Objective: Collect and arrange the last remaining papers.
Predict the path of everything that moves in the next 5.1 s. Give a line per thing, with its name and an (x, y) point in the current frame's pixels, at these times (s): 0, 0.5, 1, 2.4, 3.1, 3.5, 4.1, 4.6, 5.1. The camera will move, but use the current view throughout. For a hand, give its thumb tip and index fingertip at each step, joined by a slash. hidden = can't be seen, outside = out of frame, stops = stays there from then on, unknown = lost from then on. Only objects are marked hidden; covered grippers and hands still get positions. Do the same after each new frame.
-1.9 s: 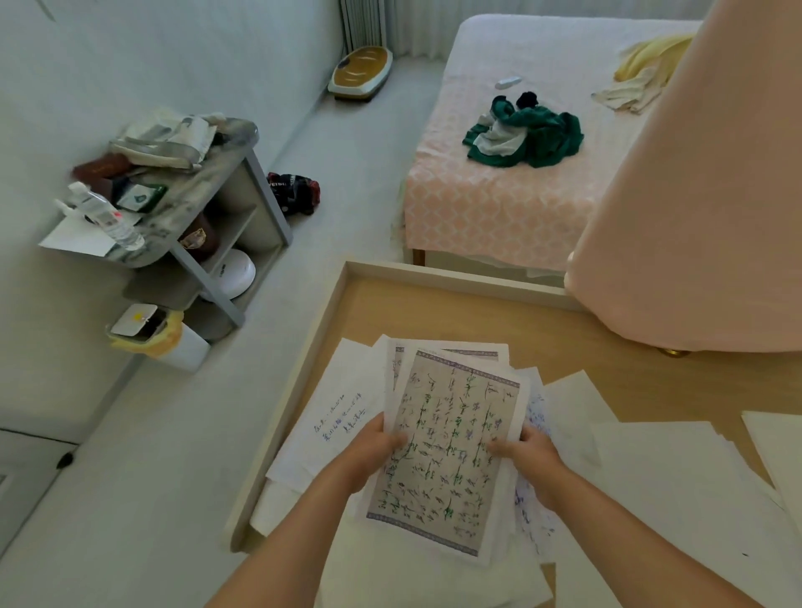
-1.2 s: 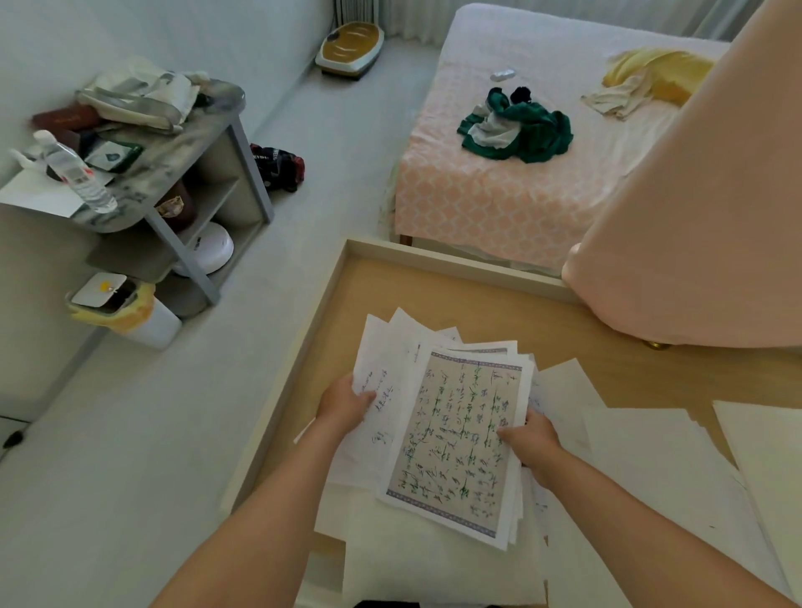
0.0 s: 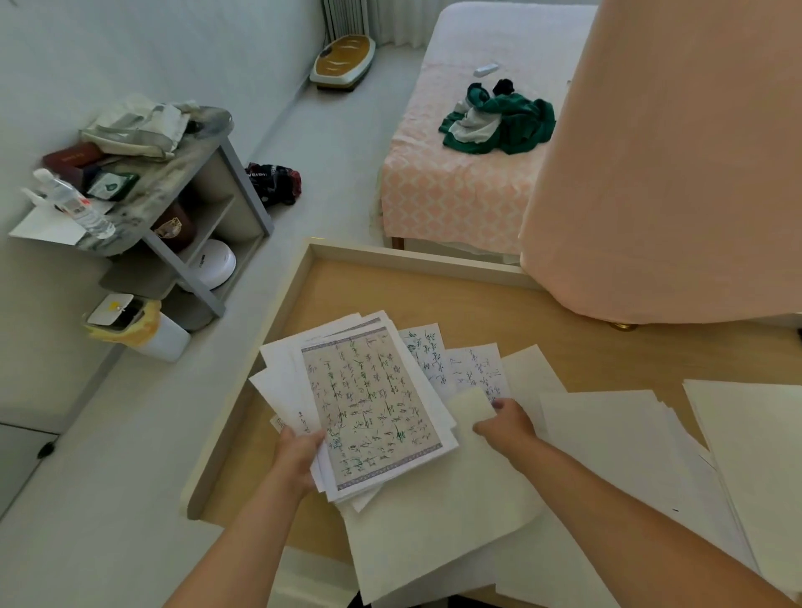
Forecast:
bundle of calligraphy papers: (370, 406) (351, 439) (351, 439) (407, 404) (449, 388) (451, 390) (456, 441) (433, 427) (412, 404)
white sheet with a few handwritten lines: (283, 382) (305, 356) (305, 356) hidden hidden hidden hidden hidden hidden
blank cream sheet: (445, 501) (480, 404) (382, 286) (413, 394) (453, 391) (456, 396) (458, 440) (434, 426) (415, 409)
left hand: (326, 434)/(314, 423) (347, 400)/(308, 360) (371, 320)/(377, 311) (356, 387)/(345, 377) (405, 387)/(403, 379) (402, 394)/(396, 380) (383, 449)/(367, 395) (345, 378)/(355, 383) (369, 382)/(369, 363)
right hand: (476, 428)/(489, 409) (481, 332)/(471, 332) (430, 306)/(475, 237) (447, 385)/(449, 377) (495, 375)/(482, 364) (485, 365)/(475, 352) (495, 403)/(480, 383) (490, 400)/(479, 383) (457, 394)/(460, 374)

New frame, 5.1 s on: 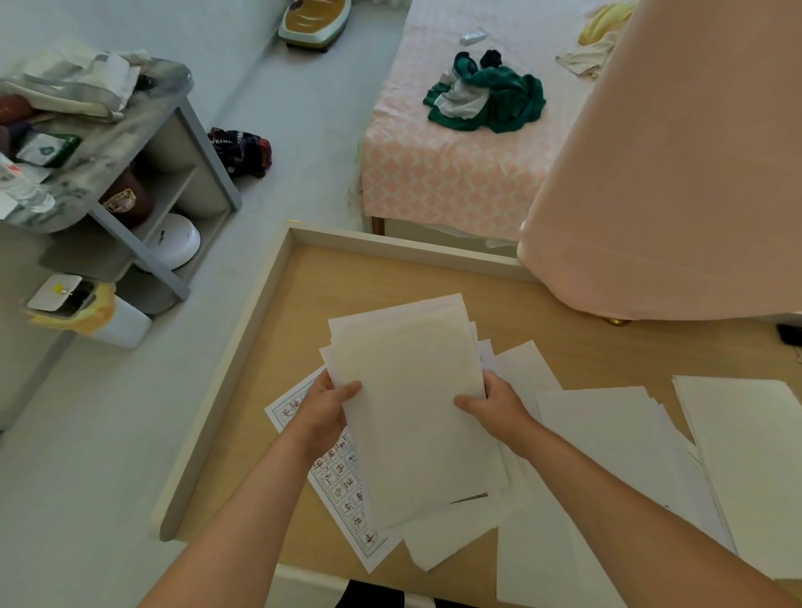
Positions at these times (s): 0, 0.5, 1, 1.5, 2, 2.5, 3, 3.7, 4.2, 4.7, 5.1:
bundle of calligraphy papers: (414, 414) (428, 425) (388, 445) (379, 447) (437, 400) (608, 357) (691, 426) (634, 403) (740, 461) (753, 473) (756, 462)
blank cream sheet: (417, 420) (429, 429) (386, 449) (375, 453) (438, 408) hidden hidden hidden hidden hidden hidden
character grid practice sheet: (338, 476) (339, 456) (315, 457) (291, 450) (364, 351) hidden hidden hidden hidden hidden hidden
left hand: (362, 385)/(361, 364) (324, 423)/(291, 376) (320, 446)/(293, 406) (303, 433)/(271, 402) (392, 369)/(388, 360) (615, 338)/(607, 331) (749, 366)/(721, 351) (624, 397)/(599, 361) (718, 424)/(726, 406) (765, 471)/(706, 445) (707, 454)/(669, 414)
right hand: (457, 397)/(459, 375) (471, 410)/(461, 389) (428, 417)/(420, 399) (411, 428)/(402, 408) (475, 398)/(478, 361) (690, 377)/(691, 332) (750, 423)/(780, 381) (728, 437)/(732, 391) outside outside outside/(773, 433)

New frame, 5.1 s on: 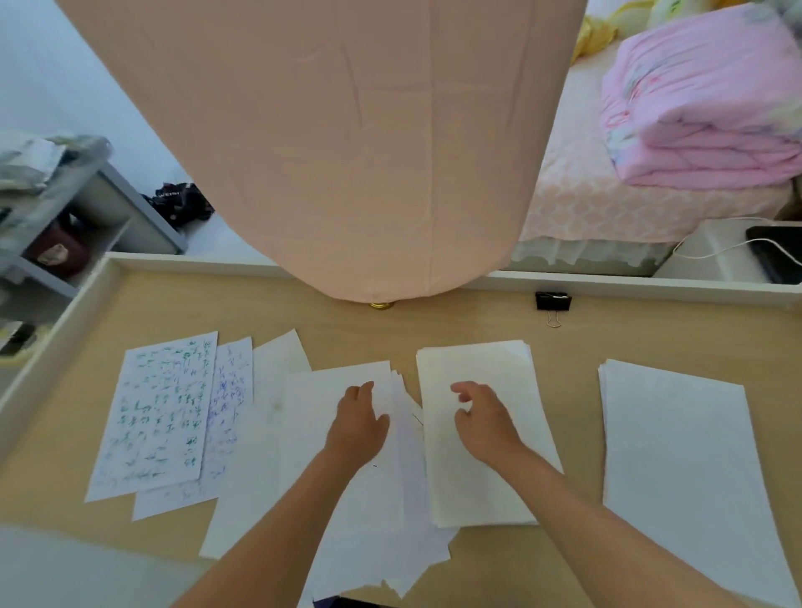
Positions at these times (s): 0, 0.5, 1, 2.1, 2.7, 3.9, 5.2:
white sheet with green handwriting: (157, 414) (157, 414) (157, 414) (157, 414) (157, 414) (157, 414) (148, 344)
thin white sheet with small ink marks: (338, 445) (338, 445) (299, 444) (281, 427) (277, 459) (155, 443) (151, 442)
left hand: (384, 412)/(367, 380) (266, 476)/(223, 433) (244, 447)/(244, 439) (227, 437)/(219, 422) (197, 392)/(212, 393) (126, 441)/(91, 432) (97, 429)/(103, 422)
right hand: (464, 411)/(450, 389) (349, 454)/(389, 419) (300, 465)/(345, 427) (318, 404)/(330, 410) (311, 412)/(301, 405) (168, 400)/(193, 377) (168, 407)/(188, 388)

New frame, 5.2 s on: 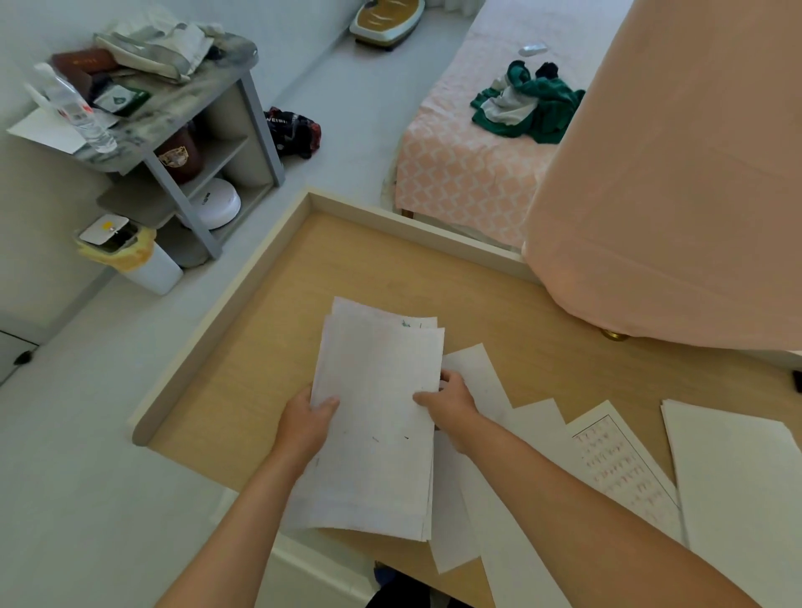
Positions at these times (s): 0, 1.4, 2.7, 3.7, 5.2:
white sheet with green handwriting: (386, 313) (557, 381) (481, 337) stops
thin white sheet with small ink marks: (373, 424) (536, 502) (455, 432) stops
blank white sheet: (479, 389) (437, 424) (498, 552) stops
bordered sheet with red handwriting: (620, 470) (620, 470) (601, 530) (601, 544) (582, 602)
left hand: (335, 398)/(329, 389) (482, 461)/(464, 433) (533, 454)/(529, 404) (598, 507)/(582, 439) outside
right hand: (415, 396)/(430, 378) (589, 492)/(595, 463) (601, 499)/(647, 440) (606, 511)/(636, 450) (589, 575)/(618, 515)

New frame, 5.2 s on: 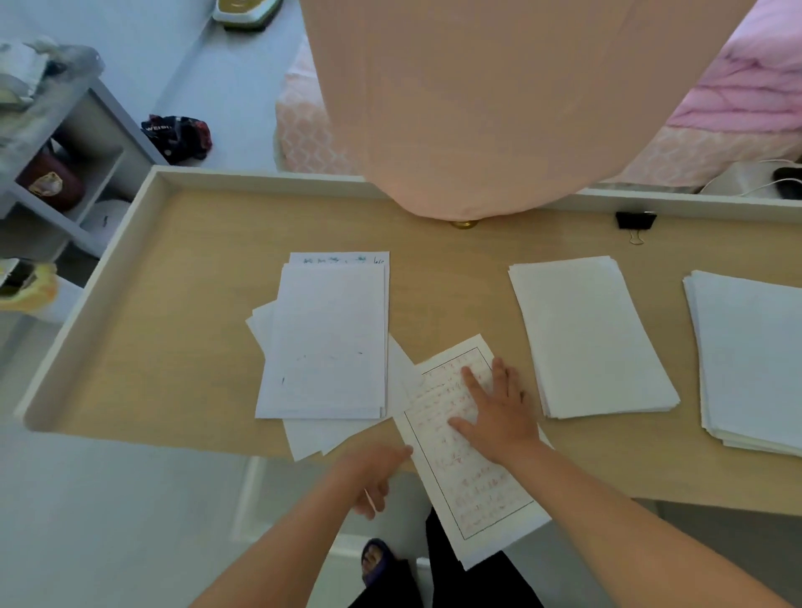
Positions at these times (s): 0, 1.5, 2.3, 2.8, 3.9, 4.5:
white sheet with green handwriting: (341, 258) (341, 258) (242, 342) (271, 343) hidden hidden
blank white sheet: (332, 429) (332, 429) (190, 462) hidden hidden hidden
bordered sheet with red handwriting: (466, 445) (327, 350) (280, 436) (296, 454) (430, 335) (521, 355)
left hand: (413, 451)/(389, 483) (288, 364)/(270, 354) (263, 443)/(242, 466) (254, 464)/(243, 449) (373, 333)/(358, 299) (475, 287)/(479, 279)
right hand: (450, 415)/(470, 363) (366, 345)/(383, 316) (325, 435)/(313, 387) (338, 427)/(330, 386) (484, 317)/(481, 280) (570, 322)/(576, 305)

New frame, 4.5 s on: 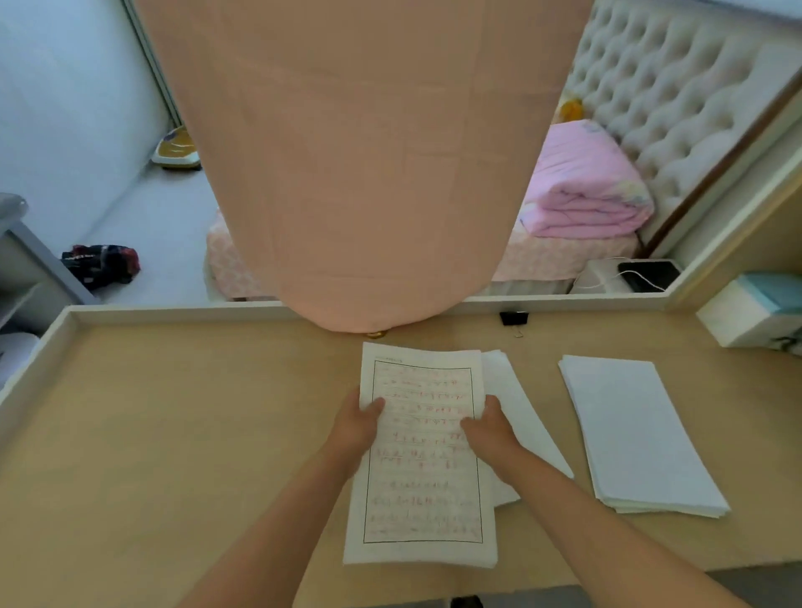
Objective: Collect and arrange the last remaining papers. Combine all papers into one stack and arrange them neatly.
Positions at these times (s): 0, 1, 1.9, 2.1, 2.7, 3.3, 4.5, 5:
bordered sheet with red handwriting: (424, 454) (492, 431) (490, 445) (491, 434) (566, 428) (552, 435) (643, 412) (630, 425)
stack of blank white paper: (637, 432) (637, 432) (637, 432) (637, 432) (637, 432) (637, 432) (637, 432) (637, 518)
left hand: (378, 396)/(383, 388) (476, 410)/(442, 410) (469, 425)/(465, 407) (471, 410)/(462, 393) (496, 438)/(439, 406) (479, 417)/(473, 417) (609, 408)/(596, 383) (597, 424)/(577, 410)
right hand: (463, 417)/(467, 400) (525, 411)/(519, 409) (528, 428)/(545, 411) (537, 431)/(534, 416) (603, 424)/(591, 399) (588, 428)/(573, 407) (677, 403)/(679, 390) (690, 435)/(668, 419)

